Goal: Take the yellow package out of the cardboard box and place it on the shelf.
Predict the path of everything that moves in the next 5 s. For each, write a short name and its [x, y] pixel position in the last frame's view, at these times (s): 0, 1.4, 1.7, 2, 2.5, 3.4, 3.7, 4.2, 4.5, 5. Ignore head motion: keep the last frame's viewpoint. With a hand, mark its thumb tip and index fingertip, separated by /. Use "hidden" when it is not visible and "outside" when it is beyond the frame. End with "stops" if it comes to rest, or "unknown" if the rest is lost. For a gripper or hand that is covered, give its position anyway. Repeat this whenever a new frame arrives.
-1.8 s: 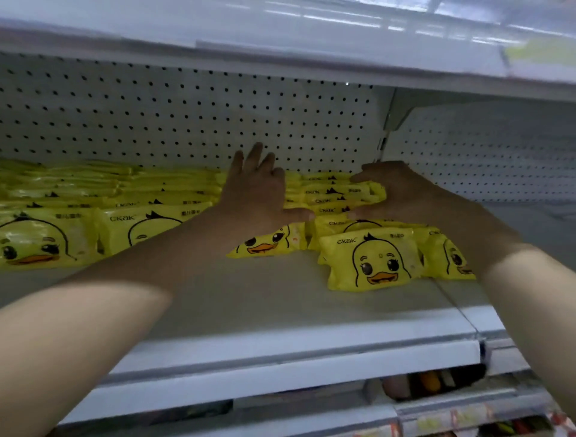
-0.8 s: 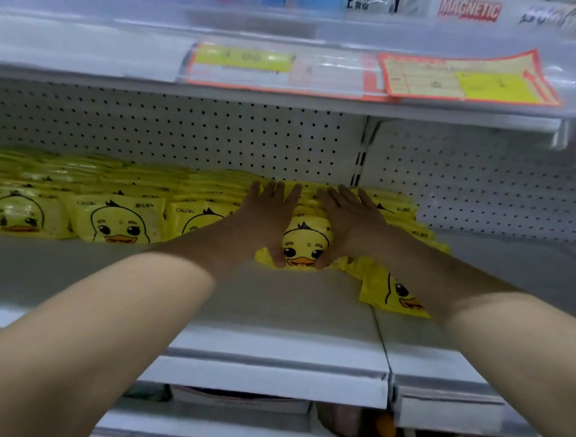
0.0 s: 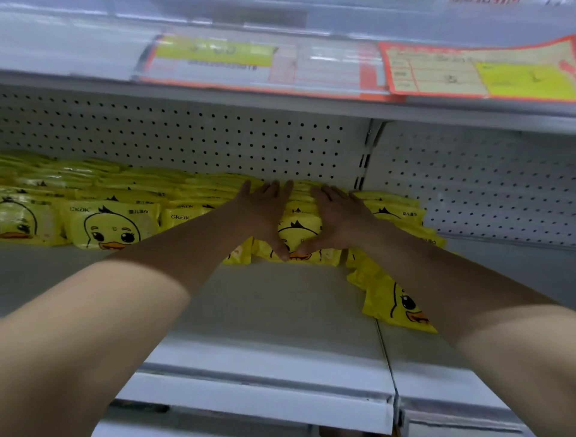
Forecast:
row of yellow duck wipe packs: [297, 234] [302, 233] [301, 235] [295, 238] [302, 239] [316, 239] stops
yellow duck wipe pack: [400, 302] [400, 302] [400, 302] [400, 302] [400, 302] [411, 269] [397, 251] [390, 245] stops
left hand: [286, 259]/[289, 177] [300, 255]/[292, 175] [291, 259]/[289, 174] [271, 262]/[288, 180] [307, 252]/[308, 174] [388, 293]/[375, 202] [377, 272]/[366, 186] [367, 264]/[366, 184] [368, 262]/[368, 181] [354, 262]/[362, 186]
right hand: [296, 253]/[314, 184] [302, 255]/[316, 181] [306, 255]/[321, 179] [302, 264]/[314, 183] [341, 239]/[369, 180] [421, 296]/[419, 208] [403, 272]/[408, 192] [399, 266]/[399, 189] [396, 265]/[398, 188] [387, 260]/[403, 191]

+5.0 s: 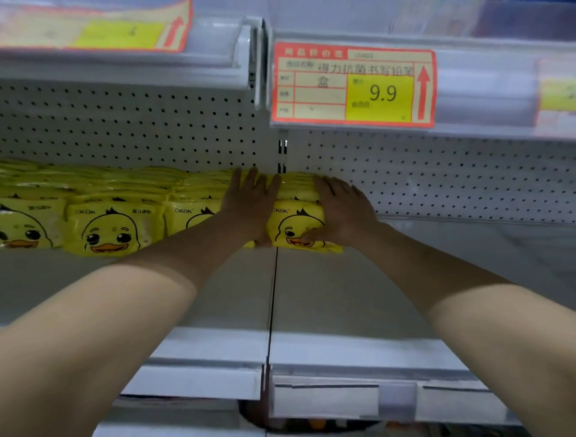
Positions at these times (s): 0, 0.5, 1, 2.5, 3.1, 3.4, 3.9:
yellow duck wipe pack: [300, 228] [307, 231] [305, 229] [313, 237] [314, 239] [313, 241] [309, 242]
left hand: [271, 246]/[275, 171] [285, 219]/[278, 203] [279, 217]/[273, 206] [282, 211]/[280, 207] [288, 217]/[287, 209] [287, 217]/[290, 207] [282, 216]/[279, 214]
right hand: [299, 241]/[316, 174] [324, 217]/[331, 207] [326, 212]/[331, 209] [337, 215]/[338, 214] [329, 220]/[328, 216] stops

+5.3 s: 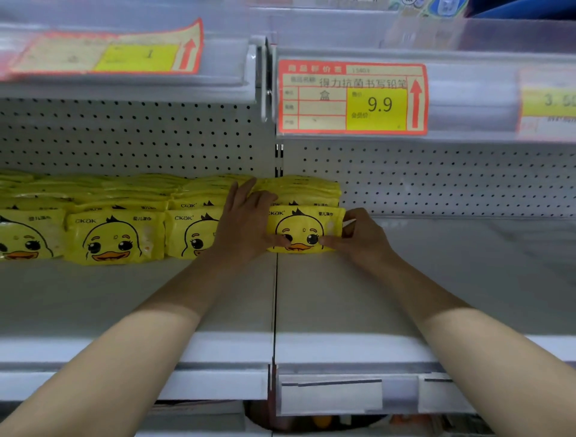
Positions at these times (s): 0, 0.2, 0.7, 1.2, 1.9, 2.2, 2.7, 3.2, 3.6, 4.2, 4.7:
yellow duck wipe pack: [303, 230] [302, 231] [300, 229] [301, 227] [300, 224] [302, 228] [299, 229] [298, 229] [295, 228] [290, 229] [290, 229]
left hand: [290, 245]/[272, 197] [289, 250]/[269, 201] [292, 253]/[284, 172] [296, 243]/[288, 181] [287, 248]/[297, 173] [293, 248]/[286, 166] [281, 258]/[282, 176] [280, 255]/[285, 174] [268, 253]/[276, 176] [216, 257]/[206, 170] [194, 257]/[196, 177]
right hand: [319, 241]/[339, 221] [320, 240]/[337, 222] [304, 252]/[326, 175] [297, 242]/[316, 174] [302, 244]/[315, 174] [324, 180]/[345, 165] [324, 172]/[337, 180] [309, 182]/[336, 177] [296, 240]/[318, 171] [262, 244]/[280, 166] [207, 250]/[217, 184]

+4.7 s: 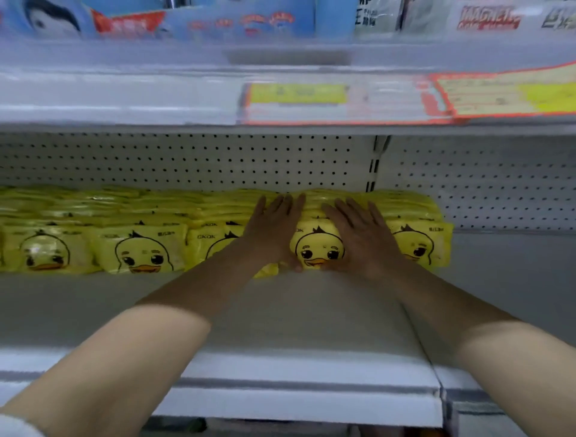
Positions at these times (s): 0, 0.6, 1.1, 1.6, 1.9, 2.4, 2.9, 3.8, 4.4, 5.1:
left hand: [302, 272]/[301, 193] [215, 279]/[218, 194] [229, 263]/[220, 185] [230, 269]/[220, 192] [174, 265]/[169, 178] [124, 272]/[150, 192] [54, 270]/[80, 182] [34, 269]/[23, 190] outside outside/[2, 196]
right hand: [318, 265]/[326, 199] [240, 273]/[247, 198] [230, 259]/[248, 189] [239, 265]/[249, 196] [213, 250]/[237, 177] [135, 265]/[162, 193] [61, 261]/[99, 184] [17, 266]/[60, 197] outside outside

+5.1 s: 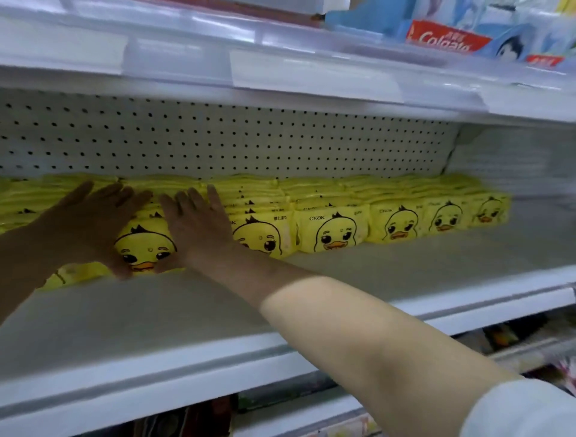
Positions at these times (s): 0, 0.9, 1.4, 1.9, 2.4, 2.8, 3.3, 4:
left hand: [138, 281]/[146, 188] [14, 299]/[21, 186] [20, 290]/[30, 186] outside outside outside/[41, 322] unknown
right hand: [156, 271]/[170, 192] [29, 289]/[52, 188] [34, 283]/[59, 190] outside/[12, 189] [85, 289]/[92, 207] [238, 368]/[222, 300] outside outside

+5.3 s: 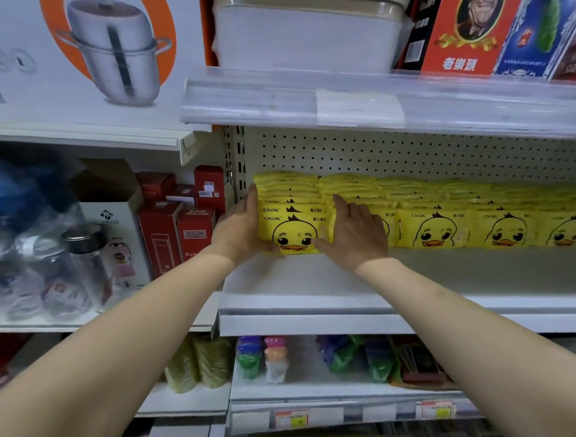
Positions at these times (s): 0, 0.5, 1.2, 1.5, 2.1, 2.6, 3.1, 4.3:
left hand: [282, 250]/[254, 184] [285, 256]/[283, 183] [283, 247]/[287, 179] [287, 250]/[284, 175] [277, 155]/[270, 156] [275, 156]/[269, 157] [273, 151]/[267, 157] [320, 180]/[313, 165]
right hand: [312, 236]/[339, 192] [291, 253]/[301, 191] [293, 244]/[299, 180] [288, 245]/[298, 182] [330, 171]/[329, 162] [331, 175]/[329, 166] [330, 175]/[329, 166] [345, 183]/[340, 171]

